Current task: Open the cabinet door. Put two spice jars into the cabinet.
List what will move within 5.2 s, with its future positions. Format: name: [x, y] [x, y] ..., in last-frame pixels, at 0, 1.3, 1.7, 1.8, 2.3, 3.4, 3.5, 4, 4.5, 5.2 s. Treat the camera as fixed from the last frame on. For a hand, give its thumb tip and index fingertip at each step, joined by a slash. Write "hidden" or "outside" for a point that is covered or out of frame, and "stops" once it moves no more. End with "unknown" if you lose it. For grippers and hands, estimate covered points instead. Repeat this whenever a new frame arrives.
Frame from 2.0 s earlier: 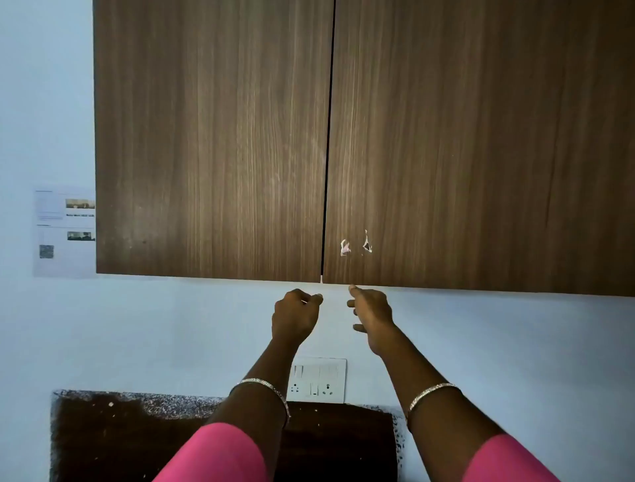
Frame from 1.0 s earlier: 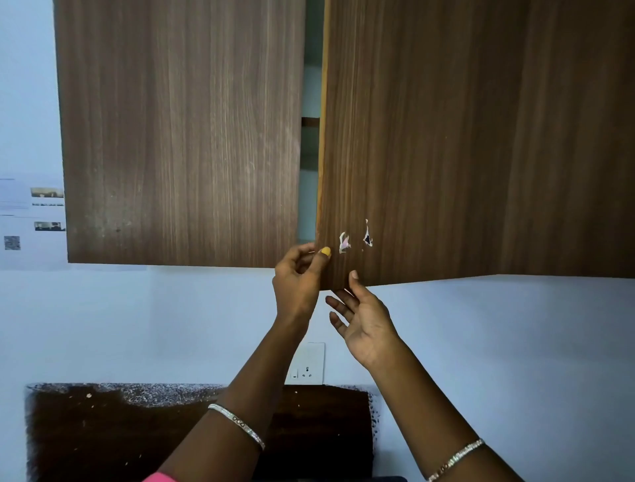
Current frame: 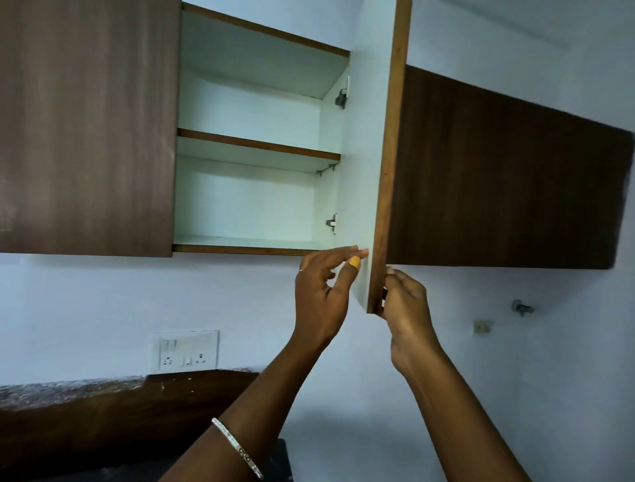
wooden cabinet door with sticker marks: [377, 144] [423, 160] stops
plain wooden cabinet door: [84, 119] [84, 119] [84, 119] [84, 119] [48, 120] outside outside outside outside outside
left hand: [349, 258]/[361, 248] [292, 267]/[301, 259] [181, 239]/[189, 232] [161, 234]/[168, 226] [137, 233]/[134, 214] outside outside outside outside outside
right hand: [384, 265]/[372, 268] [317, 256]/[311, 260] [218, 241]/[213, 248] [201, 237]/[196, 244] [165, 224]/[166, 226] outside outside outside outside outside

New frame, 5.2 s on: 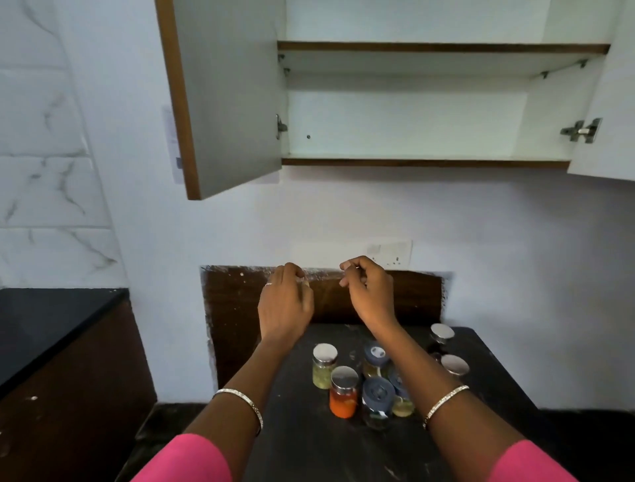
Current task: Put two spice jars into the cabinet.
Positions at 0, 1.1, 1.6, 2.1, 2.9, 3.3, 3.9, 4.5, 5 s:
steel-lidded jar of green spice: [324, 366] [327, 358] [325, 359] [328, 342] [338, 301] [368, 278] [385, 255] [360, 164] [319, 123]
steel-lidded jar of orange powder: [343, 393] [340, 394] [349, 347] [361, 308] [379, 300] [412, 281] [427, 261] [398, 160] [354, 125]
left hand: [305, 282]/[301, 276] [332, 363]/[315, 346] [332, 366]/[318, 346] [332, 333]/[317, 331] [344, 285]/[342, 299] [386, 283]/[359, 273] [397, 256]/[378, 250] [373, 158]/[355, 158] [333, 125]/[310, 118]
right hand: [348, 264]/[341, 270] [341, 393]/[342, 369] [348, 336]/[358, 324] [362, 285]/[360, 293] [386, 274]/[375, 288] [415, 277]/[409, 267] [430, 252]/[428, 242] [396, 147]/[401, 148] [347, 120]/[358, 115]

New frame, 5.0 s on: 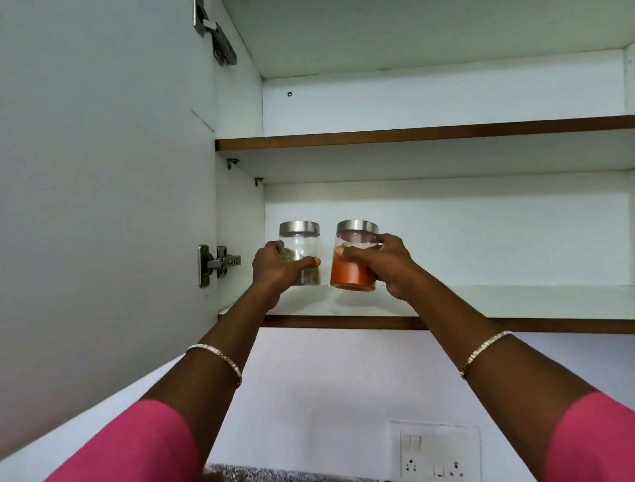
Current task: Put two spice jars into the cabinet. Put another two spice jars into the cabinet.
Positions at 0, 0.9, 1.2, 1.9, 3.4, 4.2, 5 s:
steel-lidded jar of green spice: [300, 253] [281, 268] stops
steel-lidded jar of orange powder: [355, 255] [317, 268] [310, 268] stops
left hand: [317, 259]/[285, 246] [285, 275]/[267, 270] [276, 275]/[264, 269] [278, 275]/[273, 273] outside outside outside
right hand: [338, 252]/[360, 241] [304, 271]/[324, 254] [298, 271]/[318, 255] [344, 277]/[347, 287] outside outside outside

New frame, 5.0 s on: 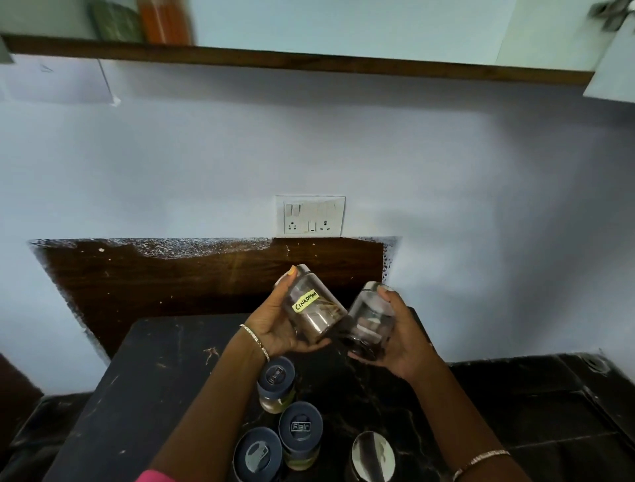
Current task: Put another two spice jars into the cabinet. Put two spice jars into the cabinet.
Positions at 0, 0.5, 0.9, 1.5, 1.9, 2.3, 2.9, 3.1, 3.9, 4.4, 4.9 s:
steel-lidded jar with yellow cinnamon label: [311, 303] [310, 288] [336, 293] [349, 256] [289, 62] outside [216, 8] [214, 15] [210, 14] stops
steel-lidded jar with a little dark spice: [369, 321] [391, 311] [439, 300] [468, 295] [416, 62] outside [263, 13] [257, 14] stops
left hand: [302, 276]/[320, 294] [338, 303]/[309, 282] [358, 325]/[315, 266] [378, 263]/[334, 253] [316, 51]/[272, 71] outside [235, 18]/[198, 16] [226, 28]/[195, 21] [205, 27]/[182, 12] [203, 10]/[191, 4] [309, 103]/[309, 107]
right hand: [375, 293]/[363, 306] [371, 310]/[367, 289] [398, 325]/[408, 251] [442, 271]/[412, 242] [388, 24]/[384, 61] outside [240, 18]/[274, 2] [238, 23]/[275, 7] [243, 31]/[275, 28] [294, 33]/[293, 41] [385, 100]/[381, 121]

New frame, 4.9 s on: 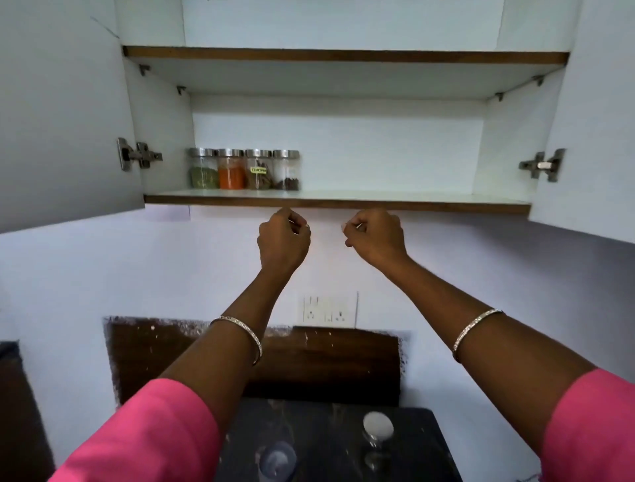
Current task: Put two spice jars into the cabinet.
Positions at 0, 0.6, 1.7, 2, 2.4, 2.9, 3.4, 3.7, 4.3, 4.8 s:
steel-lidded jar with a little dark spice: [377, 440] [377, 440] [376, 432] [372, 432] [364, 434] outside outside outside outside [313, 417]
steel-lidded jar of brown whole spice: outside outside outside outside outside outside outside outside outside [371, 411]
left hand: [304, 231]/[305, 232] [355, 409]/[349, 410] [379, 448]/[358, 413] [378, 442]/[361, 421] [367, 419]/[367, 425] [329, 456]/[330, 466] outside outside outside/[319, 463] [332, 439]/[302, 383]
right hand: [351, 229]/[351, 241] [415, 396]/[416, 406] [398, 445]/[392, 423] [398, 446]/[391, 428] [401, 452]/[396, 440] outside outside outside outside [340, 436]/[370, 396]

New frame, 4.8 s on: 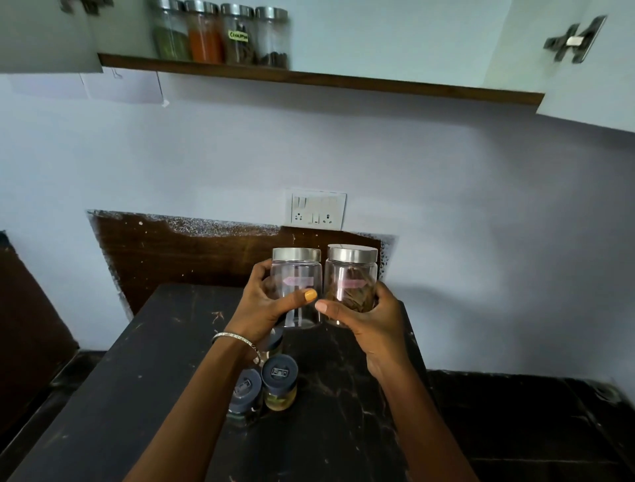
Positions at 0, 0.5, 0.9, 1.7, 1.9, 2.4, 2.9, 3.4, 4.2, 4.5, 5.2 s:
steel-lidded jar with a little dark spice: [297, 287] [279, 220] [284, 96] [307, 42] [306, 45] [308, 47] [307, 45] [305, 47] [305, 47] hidden hidden
steel-lidded jar of brown whole spice: [350, 285] [327, 224] [356, 97] [359, 47] [352, 52] [339, 51] [337, 48] [336, 50] [336, 50] hidden hidden
blue-lidded jar of yellow spice: [280, 383] [280, 383] [280, 383] [280, 383] [280, 383] [280, 383] [280, 383] [280, 383] [280, 383] [279, 379] [322, 347]
left hand: [313, 302]/[287, 264] [289, 221]/[276, 207] [291, 80]/[282, 88] [323, 32]/[287, 23] [322, 40]/[293, 30] [317, 47]/[285, 27] [303, 55]/[285, 40] [295, 37]/[288, 50] [253, 273]/[246, 273] [265, 340]/[254, 321] [277, 353]/[262, 323]
right hand: [320, 302]/[351, 275] [299, 228]/[329, 223] [321, 92]/[357, 102] [336, 50]/[362, 54] [330, 54]/[358, 52] [324, 63]/[348, 57] [334, 72]/[354, 61] [343, 56]/[342, 62] [292, 286]/[296, 276] [275, 392]/[285, 345] [314, 336]/[333, 322]

